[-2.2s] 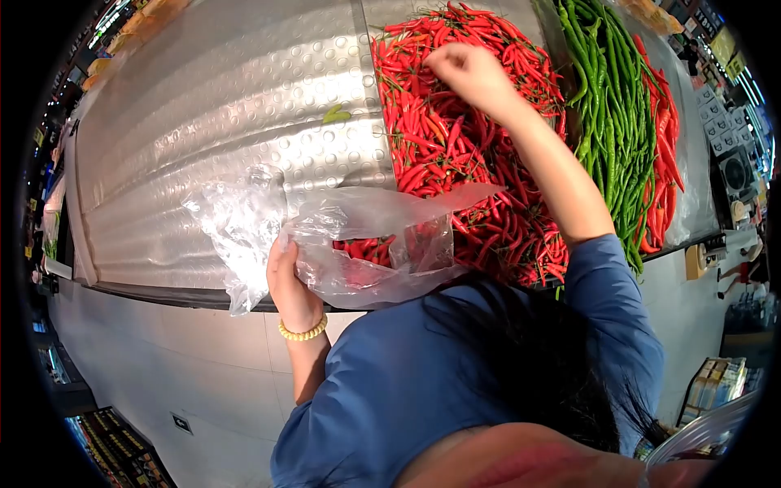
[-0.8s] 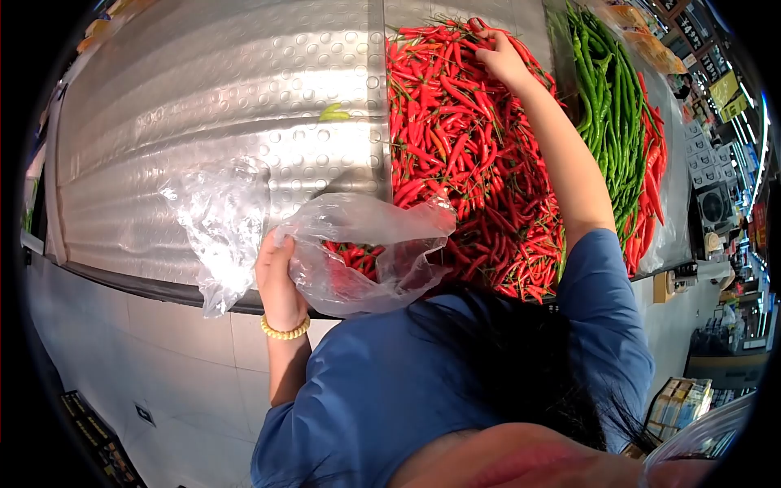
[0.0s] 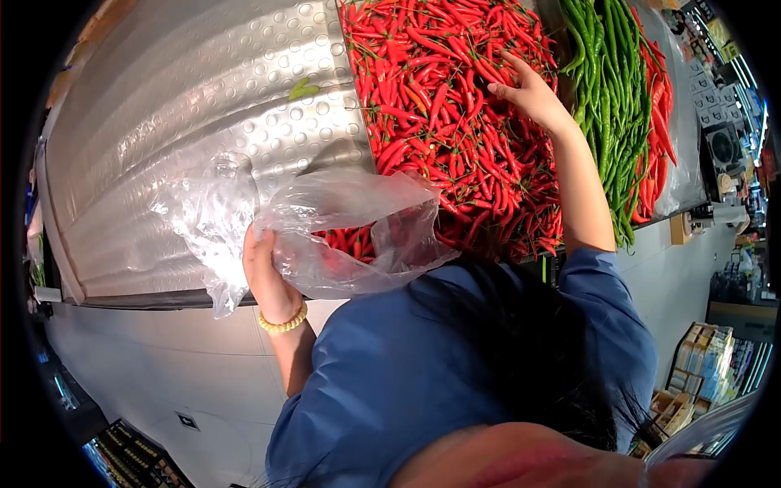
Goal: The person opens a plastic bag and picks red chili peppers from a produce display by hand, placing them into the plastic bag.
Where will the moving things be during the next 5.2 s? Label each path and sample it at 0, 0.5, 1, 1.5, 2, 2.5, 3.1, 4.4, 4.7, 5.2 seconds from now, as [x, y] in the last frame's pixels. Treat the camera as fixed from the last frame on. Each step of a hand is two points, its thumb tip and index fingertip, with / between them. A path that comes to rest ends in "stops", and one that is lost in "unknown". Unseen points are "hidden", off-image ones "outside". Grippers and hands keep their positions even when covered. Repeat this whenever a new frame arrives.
handful of red chili peppers: [508, 76] [499, 74] [510, 117] [416, 148] hidden hidden hidden hidden hidden hidden
left hand: [266, 234]/[273, 217] [276, 224]/[279, 208] [284, 228]/[288, 212] [281, 225]/[287, 205] [283, 227]/[289, 211] [274, 230]/[282, 212] stops
right hand: [490, 85]/[504, 52] [492, 82]/[496, 84] [525, 91]/[498, 71] [413, 158]/[401, 134] outside outside outside outside outside outside

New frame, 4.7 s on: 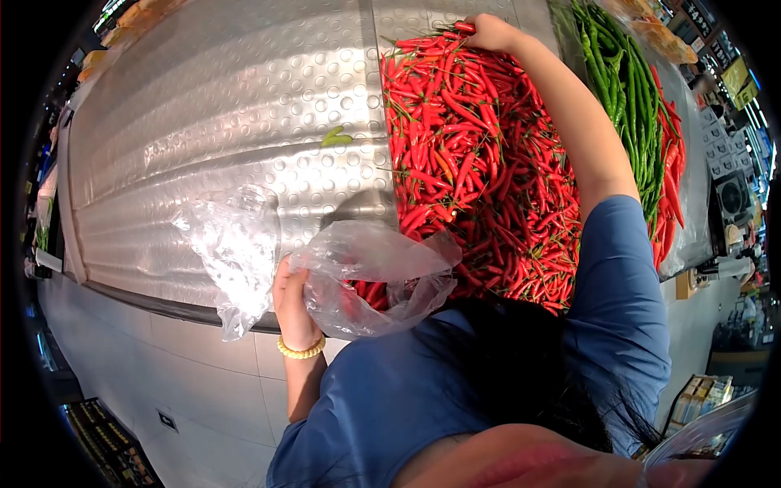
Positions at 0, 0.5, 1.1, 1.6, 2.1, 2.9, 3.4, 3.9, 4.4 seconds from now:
handful of red chili peppers: [464, 28] [467, 5] [409, 40] [405, 49] [401, 60] [496, 60] [449, 117] [430, 103] [471, 113]
right hand: [463, 42]/[466, 30] [459, 8]/[465, 4] [416, 56]/[422, 49] outside [413, 73]/[417, 66] [477, 64]/[480, 66] [447, 131]/[430, 115] [423, 119]/[438, 111] [463, 84]/[450, 92]

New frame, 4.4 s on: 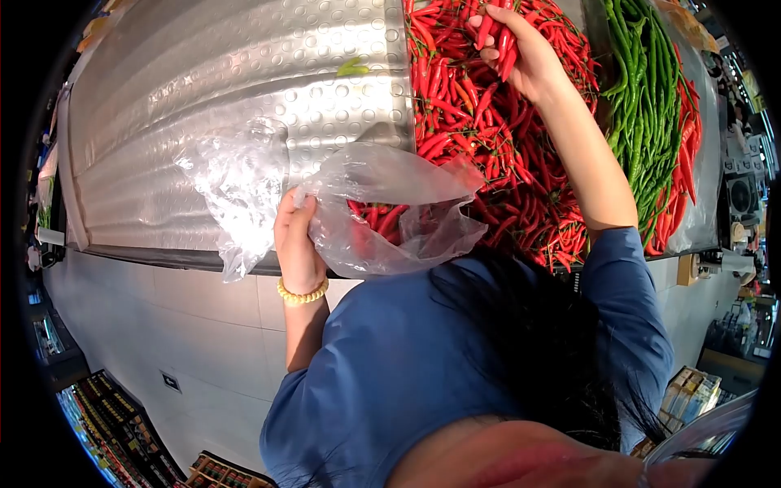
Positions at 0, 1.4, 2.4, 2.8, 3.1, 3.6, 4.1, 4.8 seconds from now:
clear plastic bag: [388, 210] [377, 202] [356, 214] [351, 217] [348, 218] [348, 218] [354, 209] [357, 207]
handful of red chili peppers: hidden hidden [438, 148] [446, 151] [452, 153] [471, 167] [503, 188] [524, 170]
left hand: [308, 202]/[315, 183] [288, 215]/[300, 193] [251, 227]/[258, 206] [250, 228]/[258, 206] [248, 229]/[254, 207] [245, 232]/[251, 210] [252, 224]/[259, 202] [253, 220]/[263, 205]
right hand: [491, 13]/[476, 19] [430, 128]/[418, 111] [428, 149]/[438, 150] [529, 65]/[535, 58] [447, 148]/[446, 137] [457, 174]/[466, 170] [499, 192]/[501, 178] [511, 167]/[525, 170]

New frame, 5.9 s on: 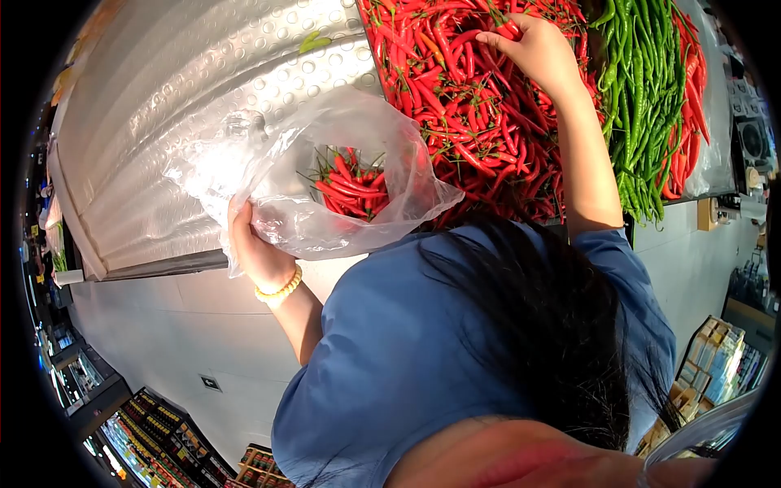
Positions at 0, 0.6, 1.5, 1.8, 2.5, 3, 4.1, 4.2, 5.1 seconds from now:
handful of red chili peppers: [508, 32] [544, 9] [524, 65] [557, 66] [518, 62] [578, 43] [576, 15] [557, 8] [537, 41]
left hand: [242, 207]/[246, 187] [243, 208]/[248, 187] outside outside [267, 312]/[213, 192] [250, 307]/[206, 204] [242, 299]/[214, 225] [245, 297]/[219, 222] [246, 268]/[216, 220]
right hand: [484, 37]/[508, 39] outside/[515, 9] [507, 59]/[512, 65] [540, 52]/[538, 41] [497, 61]/[509, 60] [564, 36]/[561, 41] [550, 14]/[562, 10] [533, 12]/[543, 11] [564, 15]/[535, 2]

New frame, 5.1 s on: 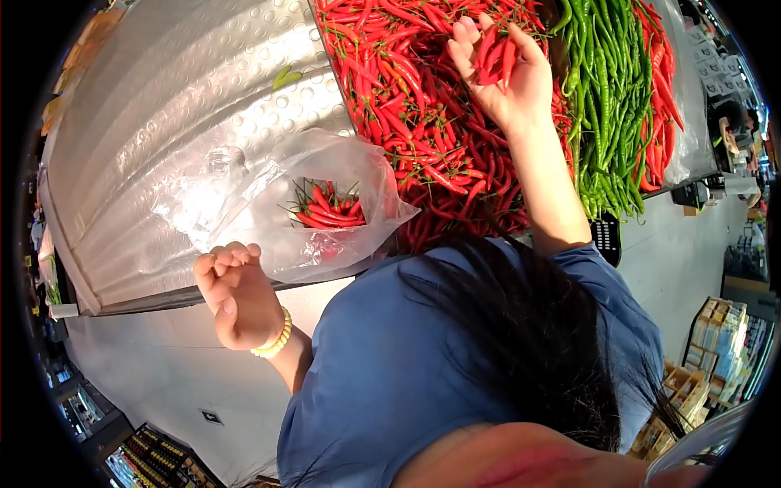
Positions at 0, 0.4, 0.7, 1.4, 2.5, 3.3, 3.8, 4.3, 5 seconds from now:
clear plastic bag: [315, 206] [315, 206] [315, 206] [315, 206] [314, 220] [301, 226] stops
handful of red chili peppers: [491, 57] [422, 82] [414, 102] [546, 134] hidden hidden hidden hidden hidden
single red chili pepper: [508, 62] [447, 91] [442, 110] [490, 186] hidden hidden hidden hidden hidden
handful of red chili peppers: hidden hidden hidden hidden hidden hidden outside [494, 4] outside
left hand: [234, 297]/[203, 254] [254, 224]/[213, 212] [357, 206]/[333, 177] [457, 205]/[454, 202] [225, 253]/[208, 242] [195, 277]/[190, 274] [196, 270]/[192, 267] [199, 260]/[196, 257] [199, 265]/[199, 264]
right hand: [515, 28]/[486, 19] [440, 44]/[424, 46] [434, 62]/[408, 65] [556, 92]/[555, 103] [476, 31]/[466, 21] outside outside [483, 7]/[494, 9] outside

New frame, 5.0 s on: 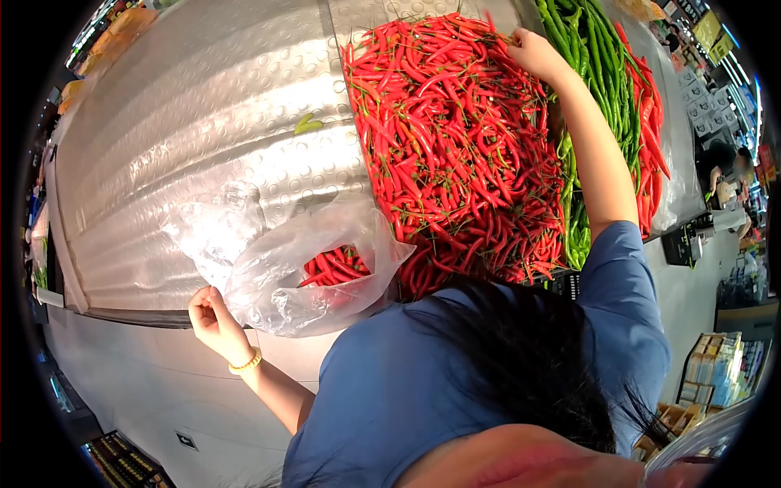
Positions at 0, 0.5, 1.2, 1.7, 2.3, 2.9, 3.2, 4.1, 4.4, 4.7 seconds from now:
handful of red chili peppers: [512, 41] [497, 21] outside [485, 3] [459, 9] [455, 26] [460, 34] [440, 27] [453, 25] [441, 30]
left hand: [211, 291]/[211, 290] [215, 289]/[215, 289] [217, 280]/[217, 280] [220, 275]/[219, 276] [222, 272]/[221, 272] [224, 273]/[222, 272] [223, 272]/[220, 272] [224, 271]/[222, 271] [225, 271]/[225, 271] [229, 268]/[228, 267]
right hand: [506, 49]/[511, 46] [472, 16]/[487, 34] [458, 7]/outside outside [455, 12]/[455, 13] [450, 36]/[456, 28] [451, 42]/[454, 32] [446, 36]/[448, 25] [454, 33]/[450, 21] [445, 38]/[446, 27]

